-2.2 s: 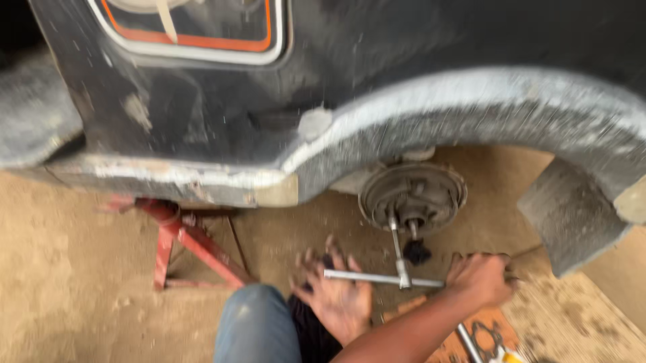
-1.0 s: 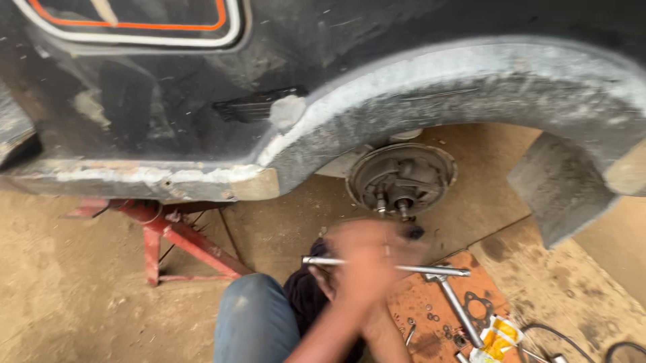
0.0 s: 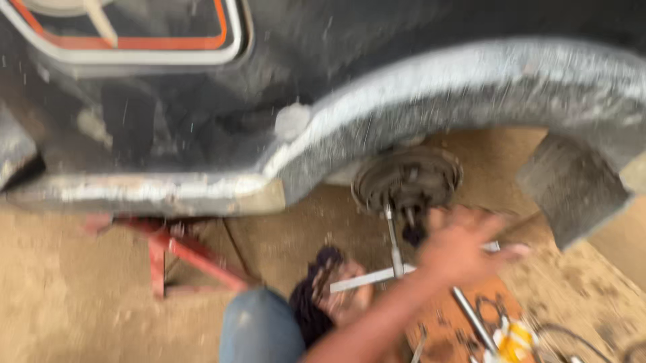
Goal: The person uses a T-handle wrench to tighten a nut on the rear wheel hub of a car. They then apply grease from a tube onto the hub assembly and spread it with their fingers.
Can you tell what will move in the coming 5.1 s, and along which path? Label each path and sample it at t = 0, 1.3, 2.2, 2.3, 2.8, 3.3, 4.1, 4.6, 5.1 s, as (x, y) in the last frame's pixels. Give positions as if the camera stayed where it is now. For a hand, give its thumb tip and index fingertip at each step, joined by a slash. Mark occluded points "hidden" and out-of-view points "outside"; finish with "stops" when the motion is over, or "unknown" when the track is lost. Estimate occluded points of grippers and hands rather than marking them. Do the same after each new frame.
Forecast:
steel T-handle socket wrench: (398, 269) (391, 276) (385, 261) (388, 256) (403, 270) (403, 275) (398, 272) (402, 265) (407, 270)
left hand: (508, 254)/(499, 217) (281, 260)/(303, 249) (280, 236)/(296, 222) (290, 234)/(303, 222) (293, 241)/(300, 236) (291, 243)/(298, 238) (306, 232)/(312, 229) (303, 228)/(310, 225) (297, 232)/(304, 229)
right hand: (405, 242)/(382, 241) (445, 283)/(460, 279) (418, 267)/(409, 243) (403, 277)/(395, 242) (395, 281)/(386, 261) (399, 289)/(384, 263) (400, 288)/(381, 259) (410, 275)/(391, 247) (411, 280)/(391, 250)

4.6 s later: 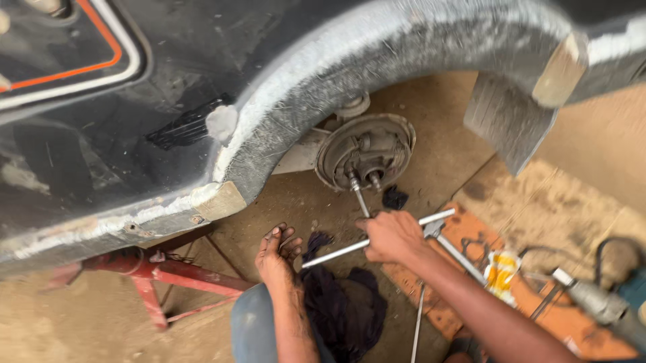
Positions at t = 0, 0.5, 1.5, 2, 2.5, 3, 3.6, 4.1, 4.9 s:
steel T-handle socket wrench: (376, 238) (383, 242) (390, 250) (410, 250) (423, 222) (416, 200) (419, 206) (419, 208) (388, 210)
left hand: (277, 230)/(284, 225) (273, 235)/(280, 230) (364, 203)/(348, 206) (352, 215)/(352, 217) (346, 228)/(347, 221) (349, 234)/(348, 228) (346, 231)/(345, 227) (343, 229)/(341, 223) (321, 188)/(334, 189)
right hand: (384, 245)/(364, 224) (387, 250)/(365, 228) (380, 259)/(379, 227) (413, 255)/(408, 237) (419, 223)/(414, 217) (408, 201)/(407, 194) (416, 206)/(408, 198) (410, 201)/(408, 200) (389, 211)/(389, 190)

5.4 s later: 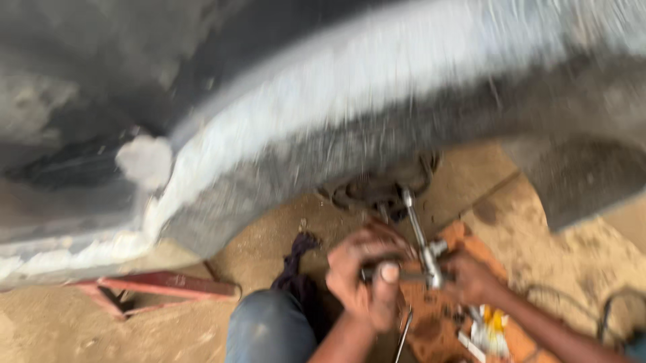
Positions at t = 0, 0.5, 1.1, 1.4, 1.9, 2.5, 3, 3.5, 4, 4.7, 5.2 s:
steel T-handle socket wrench: (432, 274) (413, 220) (428, 227) (436, 220) (443, 251) (438, 257) (442, 254) (440, 251) (447, 249) (452, 268) (432, 247)
left hand: (396, 264)/(401, 244) (549, 226)/(541, 206) (629, 217)/(608, 183) (624, 220)/(603, 173) (412, 249)/(408, 278) (420, 262)/(392, 288) (426, 263)/(402, 289) (426, 259)/(401, 290) (428, 273)/(416, 291) (395, 247)/(412, 233) (405, 220)/(418, 198)
right hand: (437, 287)/(427, 278) (395, 286)/(389, 278) (382, 257)/(379, 247) (413, 229)/(409, 218) (440, 250)/(489, 211) (474, 242)/(486, 226) (498, 237)/(488, 223) (494, 234)/(510, 232) (507, 243)/(521, 240) (423, 245)/(421, 237) (414, 241)/(415, 237)

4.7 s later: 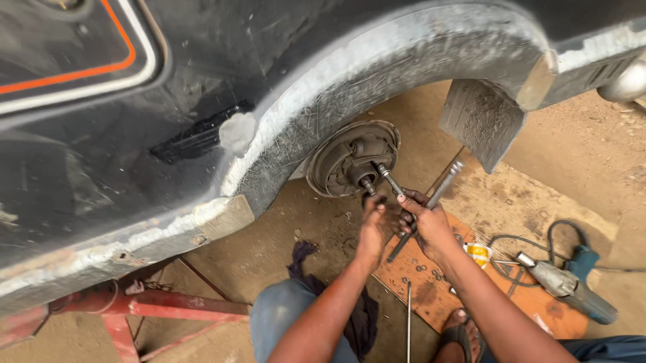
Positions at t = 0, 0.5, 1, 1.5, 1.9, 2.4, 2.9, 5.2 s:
steel T-handle socket wrench: (420, 212) (404, 201) (412, 214) (395, 220) (384, 217) (383, 212) (382, 231) (423, 231)
left hand: (380, 207)/(389, 197) (383, 184)/(388, 171) (391, 185)/(390, 173) (383, 200)/(372, 187) (380, 200)/(365, 189) (379, 202)/(366, 186) (379, 198)/(376, 191) (411, 227)/(426, 219)
right hand: (398, 200)/(396, 198) (391, 200)/(391, 199) (396, 212)/(398, 200) (383, 220)/(384, 208) (375, 219)/(372, 214) (384, 218)/(381, 203) (380, 227)/(386, 202) (393, 289)/(381, 266)

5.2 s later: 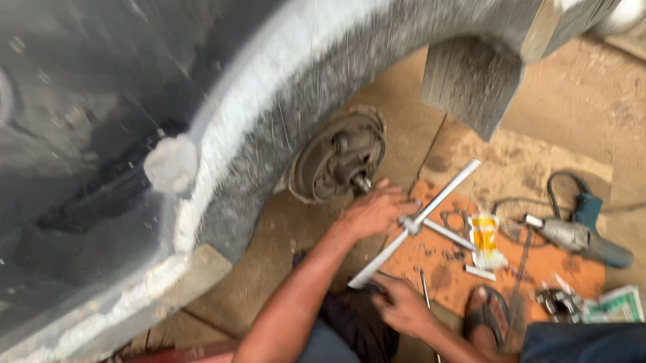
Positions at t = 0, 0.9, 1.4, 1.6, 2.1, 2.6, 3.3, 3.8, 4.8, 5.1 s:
steel T-handle socket wrench: (411, 227) (407, 228) (399, 247) (396, 230) (393, 225) (395, 231) (390, 188) (387, 198) (405, 213) (396, 217)
left hand: (397, 224)/(411, 213) (400, 223)/(412, 206) (330, 258)/(336, 242) (340, 226)/(345, 225) (413, 173)/(410, 171) (408, 203)/(401, 206) (452, 177)/(442, 190) (465, 170)/(449, 183) (389, 196)/(380, 191) (358, 194)/(347, 183)
right hand: (390, 295)/(373, 271) (425, 224)/(425, 214) (412, 216)/(427, 221) (401, 224)/(407, 228) (372, 241)/(377, 251) (377, 248)/(377, 245) (420, 214)/(410, 222) (397, 228)/(389, 226) (381, 223)/(379, 211) (382, 227)/(379, 217)

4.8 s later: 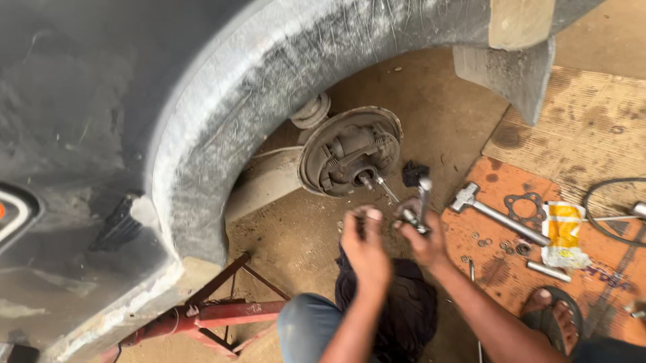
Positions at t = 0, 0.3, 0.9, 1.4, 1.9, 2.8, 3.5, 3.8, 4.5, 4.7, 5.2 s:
steel T-handle socket wrench: (412, 218) (409, 220) (396, 265) (378, 237) (390, 232) (380, 236) (387, 230) (402, 229) (394, 239) (393, 239) (385, 233)
left hand: (378, 206)/(376, 199) (366, 198)/(358, 186) (343, 197)/(345, 184) (334, 188)/(331, 170) (329, 191)/(326, 171) (334, 197)/(325, 179) (388, 226)/(387, 210) (406, 214)/(408, 206) (416, 216)/(398, 216) (404, 213)/(396, 215) (389, 214)/(385, 211)
right hand: (395, 226)/(392, 213) (393, 231)/(391, 220) (382, 271)/(376, 261) (361, 252)/(355, 237) (390, 244)/(371, 216) (367, 244)/(360, 226) (371, 217)/(403, 191) (392, 196)/(417, 175) (348, 276)/(350, 257) (380, 242)/(356, 215) (356, 265)/(357, 262)

